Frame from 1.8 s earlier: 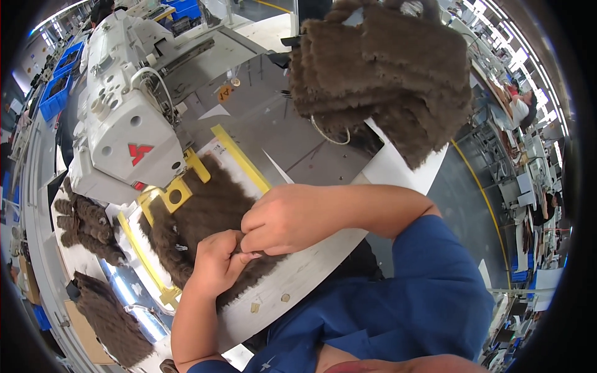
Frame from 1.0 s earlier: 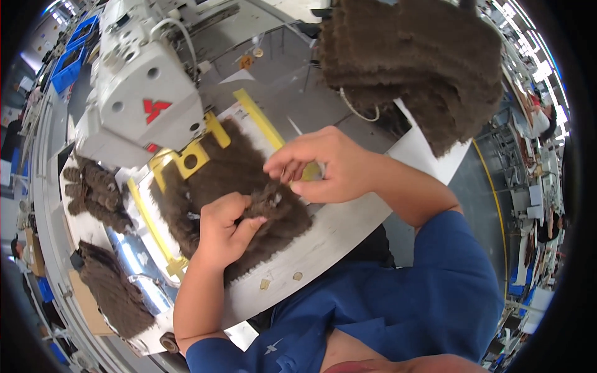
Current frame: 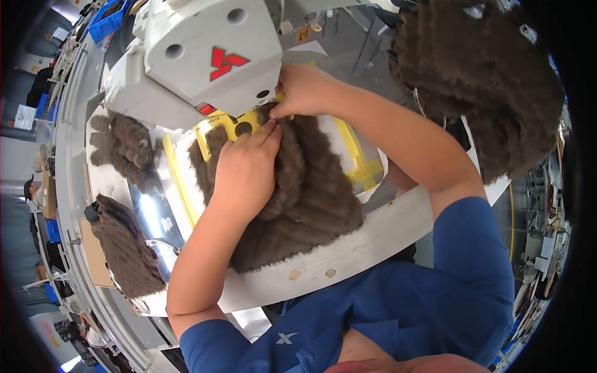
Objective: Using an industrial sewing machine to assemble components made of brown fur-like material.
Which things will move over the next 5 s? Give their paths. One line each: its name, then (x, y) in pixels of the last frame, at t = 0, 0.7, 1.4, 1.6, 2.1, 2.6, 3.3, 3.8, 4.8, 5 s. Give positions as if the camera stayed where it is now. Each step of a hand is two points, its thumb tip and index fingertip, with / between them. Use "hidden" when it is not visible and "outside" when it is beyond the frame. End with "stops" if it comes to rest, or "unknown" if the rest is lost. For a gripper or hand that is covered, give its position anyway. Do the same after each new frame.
brown fur strap: (275, 203) (269, 200) (274, 198) (276, 198) (275, 198) (280, 196) (296, 191) (296, 180) (272, 186) (272, 187)
left hand: (257, 161)/(275, 132) (260, 136)/(262, 131) (265, 134)/(266, 125) (262, 137)/(265, 127) (263, 139)/(265, 128) (264, 145)/(271, 126) (279, 163)/(283, 138) (275, 147)/(280, 123) (251, 147)/(258, 121) (254, 145)/(261, 124)
right hand: (274, 113)/(283, 96) (275, 102)/(277, 97) (297, 120)/(282, 120) (293, 119)/(281, 119) (294, 120)/(283, 118) (297, 115)/(286, 117) (305, 101)/(284, 102) (301, 85)/(295, 82) (297, 127)/(276, 120) (299, 127)/(280, 119)

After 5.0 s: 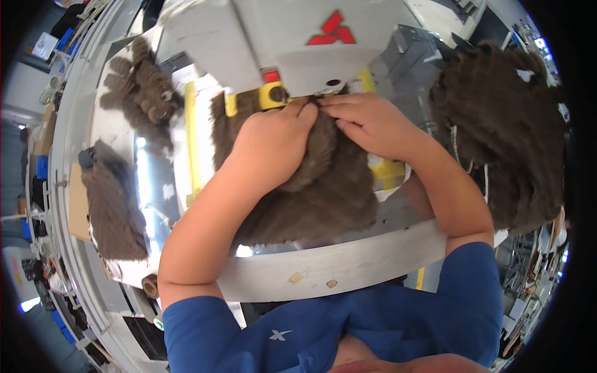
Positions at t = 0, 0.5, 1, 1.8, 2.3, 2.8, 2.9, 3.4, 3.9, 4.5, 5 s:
brown fur panel: (298, 173) (298, 173) (298, 173) (298, 173) (357, 174) (429, 169) (443, 161) (471, 94) (452, 75) (448, 68) (448, 68)
brown fur strap: (298, 180) (335, 155) (345, 141) (357, 137) (398, 139) (435, 171) (440, 164) (447, 87) (434, 46) (434, 41) (434, 41)
left hand: (294, 130)/(305, 111) (322, 133)/(321, 121) (333, 137)/(336, 126) (371, 173)/(347, 148) (372, 186)/(365, 171) (366, 199)/(354, 173) (357, 195)/(347, 172) (346, 189)/(338, 166) (340, 183)/(332, 161) (258, 186)/(239, 167) (113, 167)/(100, 156)
right hand: (343, 126)/(326, 112) (358, 119)/(342, 107) (367, 111)/(351, 103) (407, 98)/(397, 81) (412, 119)/(402, 106) (481, 144)/(479, 124) (491, 139)/(494, 123) (504, 61)/(502, 51) (465, 32)/(468, 25) (427, 88)/(429, 72) (429, 88)/(434, 80)

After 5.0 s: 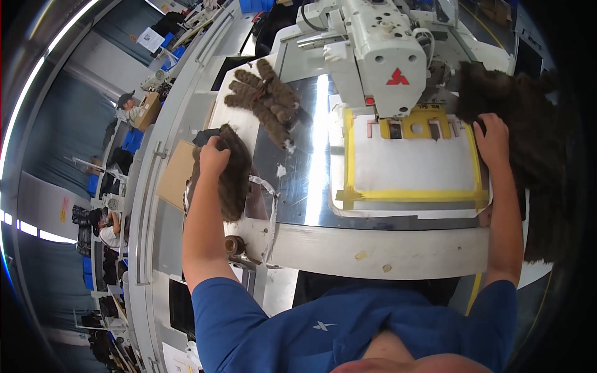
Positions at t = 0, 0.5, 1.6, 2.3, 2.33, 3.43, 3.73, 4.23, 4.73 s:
brown fur panel with black tabs: (227, 175) (223, 176) (209, 170) (421, 188) (422, 188) (406, 234) (402, 237) (401, 231) (409, 212)
left hand: (228, 150)/(218, 139) (209, 154)/(199, 140) (185, 133)/(179, 138) (415, 163)/(384, 155) (414, 167)/(386, 150) (386, 193)/(381, 157) (389, 167)/(381, 129) (362, 135)/(359, 125) (350, 119)/(340, 107)
right hand: (479, 123)/(483, 116) (478, 127)/(481, 123) (471, 128)/(475, 127) (428, 185)/(427, 159) (434, 186)/(435, 162) (441, 197)/(436, 170) (431, 187)/(421, 165) (455, 137)/(456, 129) (459, 130)/(470, 116)

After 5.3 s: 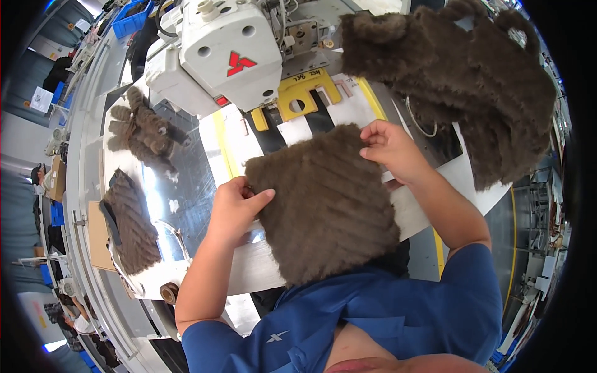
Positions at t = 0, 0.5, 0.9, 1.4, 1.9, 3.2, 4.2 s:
brown fur panel with black tabs: (323, 203) (323, 208) (326, 183) (324, 169) (325, 162) (308, 154) (322, 167)
left hand: (265, 191)/(257, 184) (260, 182)/(260, 165) (259, 154)/(258, 136) (250, 132)/(247, 124) (248, 141)/(244, 127) (258, 142)/(255, 135) (106, 152)/(106, 142)
right hand: (362, 152)/(362, 137) (357, 165)/(356, 153) (353, 130)/(350, 119) (342, 107)/(341, 97) (346, 112)/(343, 95) (354, 105)/(344, 87) (349, 107)/(337, 88)

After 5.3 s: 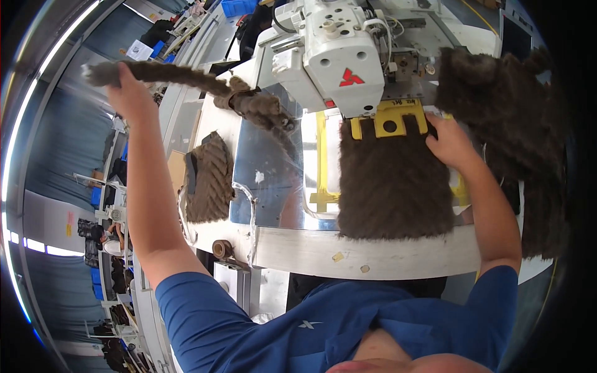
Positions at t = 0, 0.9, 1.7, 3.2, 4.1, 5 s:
brown fur strap: (173, 74) (388, 144) (407, 174) (393, 191) (398, 177) (399, 173)
left hand: (122, 63)/(125, 65) (294, 129)/(308, 112) (365, 183)/(359, 164) (375, 155)/(376, 158) (363, 144)/(369, 135) (361, 142)/(365, 132)
right hand: (432, 136)/(426, 115) (438, 175)/(439, 158) (394, 198)/(395, 166) (374, 143)/(384, 147) (376, 125)/(380, 118) (390, 141)/(383, 137)

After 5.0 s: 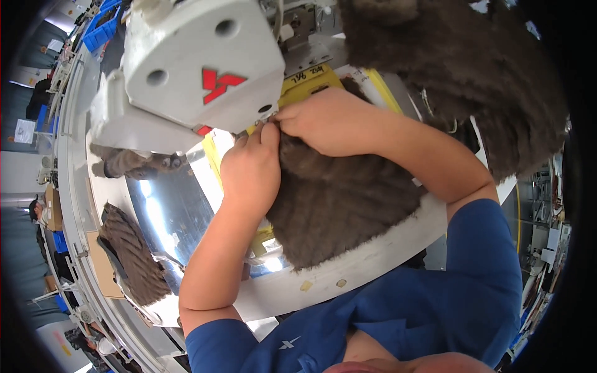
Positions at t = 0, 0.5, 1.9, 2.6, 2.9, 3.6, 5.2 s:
brown fur strap: (331, 166) (334, 169) (340, 165) (338, 146) (333, 145) (326, 158) (341, 168)
left hand: (267, 148)/(267, 132) (265, 151)/(264, 144) (296, 184)/(287, 139) (294, 167)/(279, 125) (288, 167)/(269, 127) (277, 165)/(259, 128) (283, 182)/(265, 143)
right hand: (305, 131)/(293, 129) (297, 137)/(291, 134) (300, 122)/(286, 122) (294, 102)/(275, 106) (288, 102)/(269, 104) (300, 129)/(276, 131) (372, 183)/(363, 156)

